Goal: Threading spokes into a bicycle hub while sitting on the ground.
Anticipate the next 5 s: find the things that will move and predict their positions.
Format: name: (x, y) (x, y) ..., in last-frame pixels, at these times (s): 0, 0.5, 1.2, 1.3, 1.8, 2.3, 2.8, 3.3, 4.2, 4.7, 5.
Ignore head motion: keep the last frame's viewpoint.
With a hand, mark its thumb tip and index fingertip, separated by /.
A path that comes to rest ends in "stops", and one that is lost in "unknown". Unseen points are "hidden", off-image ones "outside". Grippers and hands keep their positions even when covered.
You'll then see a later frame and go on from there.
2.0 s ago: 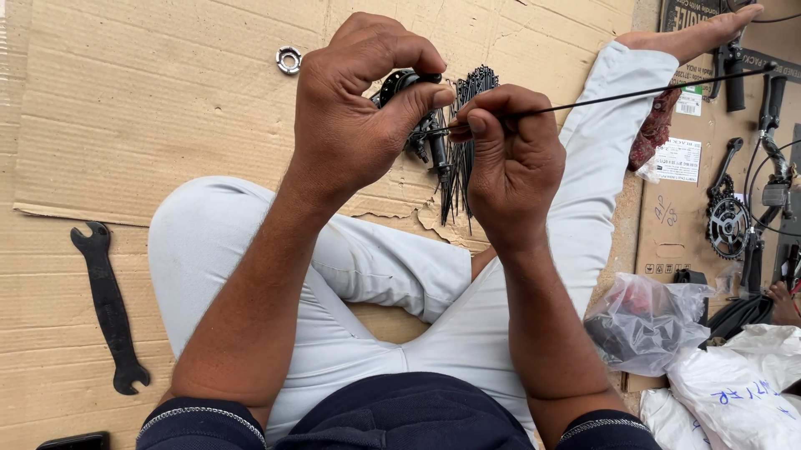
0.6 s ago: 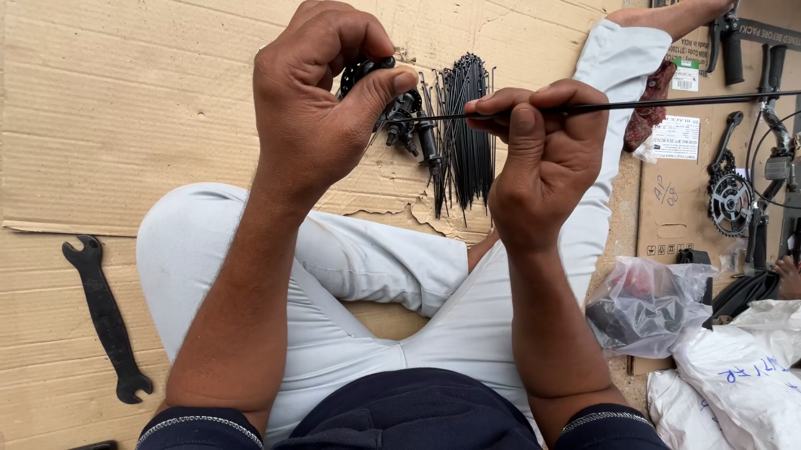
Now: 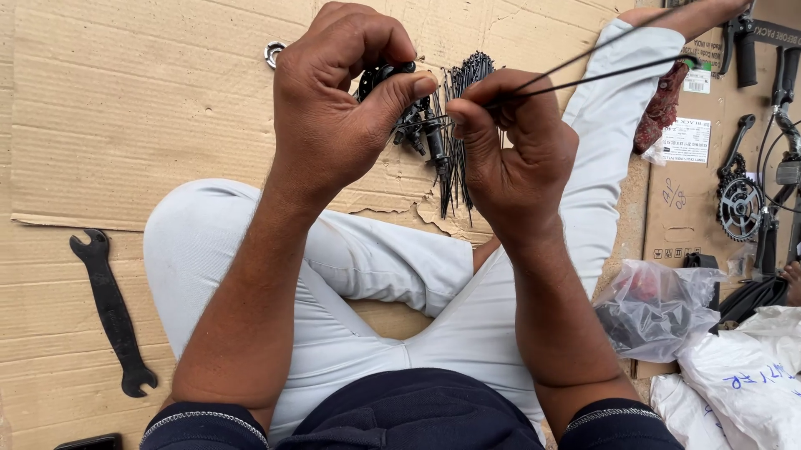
black bicycle hub with spokes: (382, 82) (379, 82) (397, 91) (398, 89) (399, 93) (383, 102) (400, 112) (411, 121) (507, 268) (417, 226) (368, 166)
pair of black spokes: (557, 86) (578, 124) hidden hidden hidden hidden hidden hidden hidden hidden hidden
left hand: (437, 80)/(405, 73) (435, 81)/(407, 71) (449, 80)/(418, 72) (449, 82)/(417, 70) (441, 75)/(413, 56) (410, 55)/(387, 38) (444, 61)/(408, 36) (341, 218)/(396, 245) (448, 107)/(485, 175) (446, 60)/(448, 96) outside/(307, 41)
right hand: (456, 105)/(476, 102) (504, 132)/(509, 116) (367, 157)/(417, 69) (357, 152)/(407, 78) (373, 141)/(400, 99) (387, 192)/(394, 170) (410, 212)/(407, 209) (454, 261)/(438, 256) (418, 270)/(426, 263) (430, 297)/(428, 295) (418, 296)/(424, 284)

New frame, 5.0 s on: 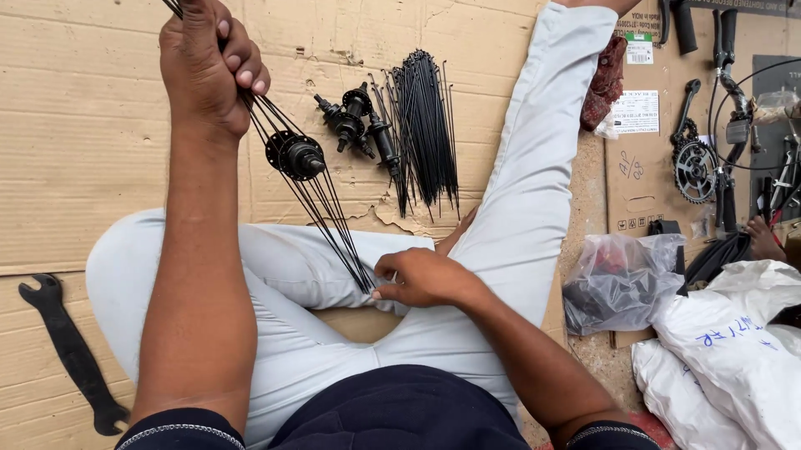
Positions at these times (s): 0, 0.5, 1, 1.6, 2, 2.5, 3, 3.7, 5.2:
black bicycle hub with spokes: (295, 154) (302, 154) (301, 149) (300, 149) (297, 152) (304, 144) (303, 141) (306, 139) (306, 135)
small bunch of black spokes: hidden hidden (482, 132) (488, 143) (496, 137) (510, 145) (460, 124) (446, 137) (443, 126)
left hand: outside/(216, 41) (198, 4)/(221, 52) (193, 7)/(213, 38) (190, 13)/(215, 56) (180, 10)/(208, 52) (193, 10)/(216, 55) (213, 19)/(215, 52) (217, 19)/(223, 54) (221, 19)/(226, 49)
right hand: (373, 283)/(381, 272) (440, 129)/(457, 133) (477, 112)/(478, 108) (485, 132)/(486, 140) (492, 130)/(495, 124) (483, 149)/(494, 145) (394, 129)/(411, 122) (382, 142)/(397, 135) (392, 131)/(408, 123)

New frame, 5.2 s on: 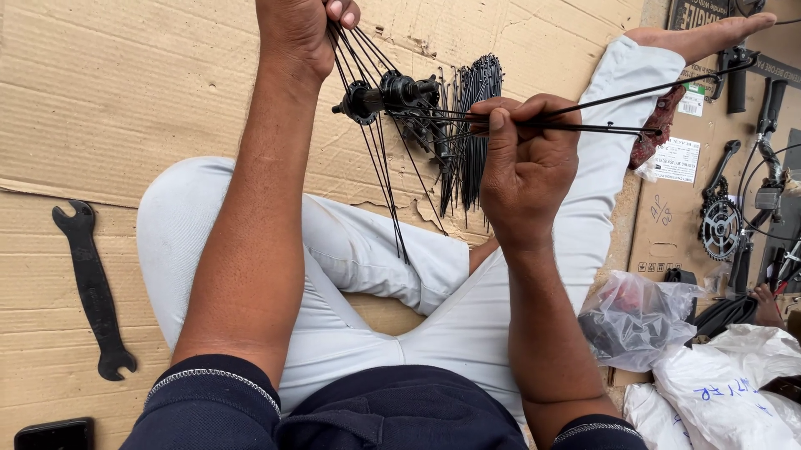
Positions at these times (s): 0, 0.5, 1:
black bicycle hub with spokes: (379, 96) (381, 106) (383, 115)
small bunch of black spokes: (557, 121) (556, 122) (627, 112)
right hand: (497, 115)/(519, 111) (496, 114)/(512, 114) (561, 101)/(588, 95)

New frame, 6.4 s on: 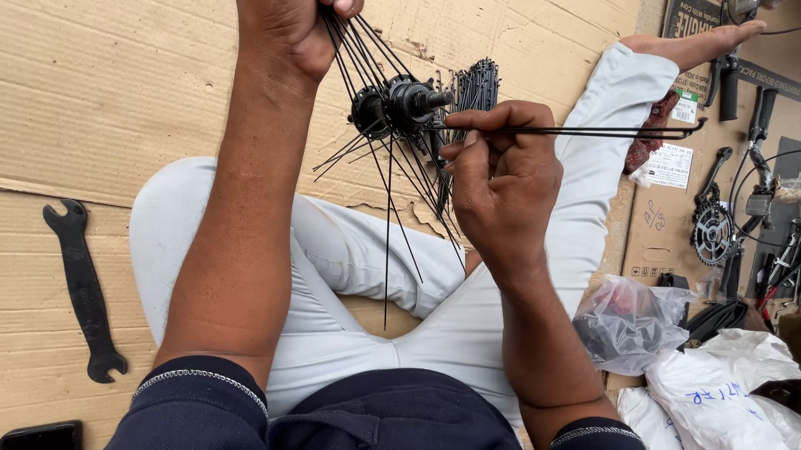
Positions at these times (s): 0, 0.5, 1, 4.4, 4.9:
small bunch of black spokes: (563, 130) (545, 128) (629, 246) hidden hidden
right hand: (479, 130)/(491, 118) (479, 122)/(481, 110) (595, 216)/(611, 188) (565, 86)/(561, 75) (541, 127)/(538, 131)

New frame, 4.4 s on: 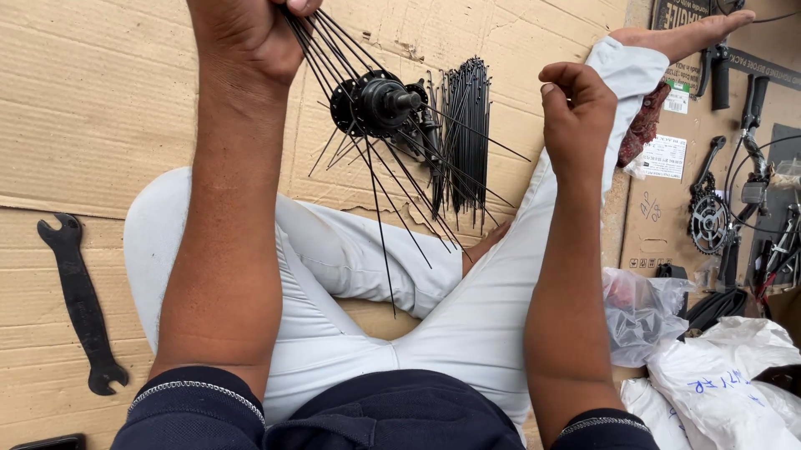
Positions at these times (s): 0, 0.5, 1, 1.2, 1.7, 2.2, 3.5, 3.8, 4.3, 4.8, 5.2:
black bicycle hub with spokes: hidden hidden (369, 93) (366, 87) (369, 90) (372, 87) outside (546, 247) (574, 234) (667, 341) (750, 393)
small bunch of black spokes: hidden (529, 127) (606, 176) (608, 192) (537, 146) (492, 126) hidden hidden hidden hidden hidden
right hand: (547, 85)/(542, 73) (528, 125)/(526, 130) (554, 166)/(573, 171) (549, 167)/(576, 170) (480, 136)/(501, 132) (463, 123)/(481, 113) (590, 231)/(415, 240) (448, 310)/(418, 283) (798, 196)/(799, 197) unknown

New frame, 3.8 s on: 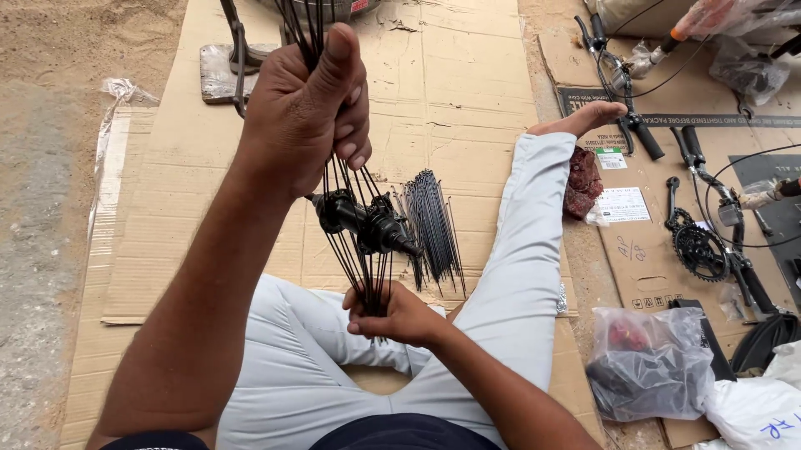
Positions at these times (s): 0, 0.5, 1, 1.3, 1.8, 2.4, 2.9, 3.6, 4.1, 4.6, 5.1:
black bicycle hub with spokes: (360, 220) (431, 229) (422, 244) (426, 238) (303, 248) (279, 250) (292, 235) (297, 233) (297, 234) (303, 235) (302, 243)
few black spokes: hidden hidden hidden hidden hidden (501, 261) (385, 215) (362, 213) (365, 206) (325, 227) hidden
left hand: (329, 45)/(335, 106) (225, 119)/(227, 129) (505, 136)/(477, 154) (518, 96)/(488, 128) (238, 140)/(259, 165) (229, 146)/(246, 170) (235, 144)/(249, 164) (240, 145)/(255, 163) (240, 145)/(257, 166) (242, 145)/(259, 163) (246, 140)/(266, 158)
right hand: (368, 316)/(349, 306) (549, 156)/(548, 156) unknown

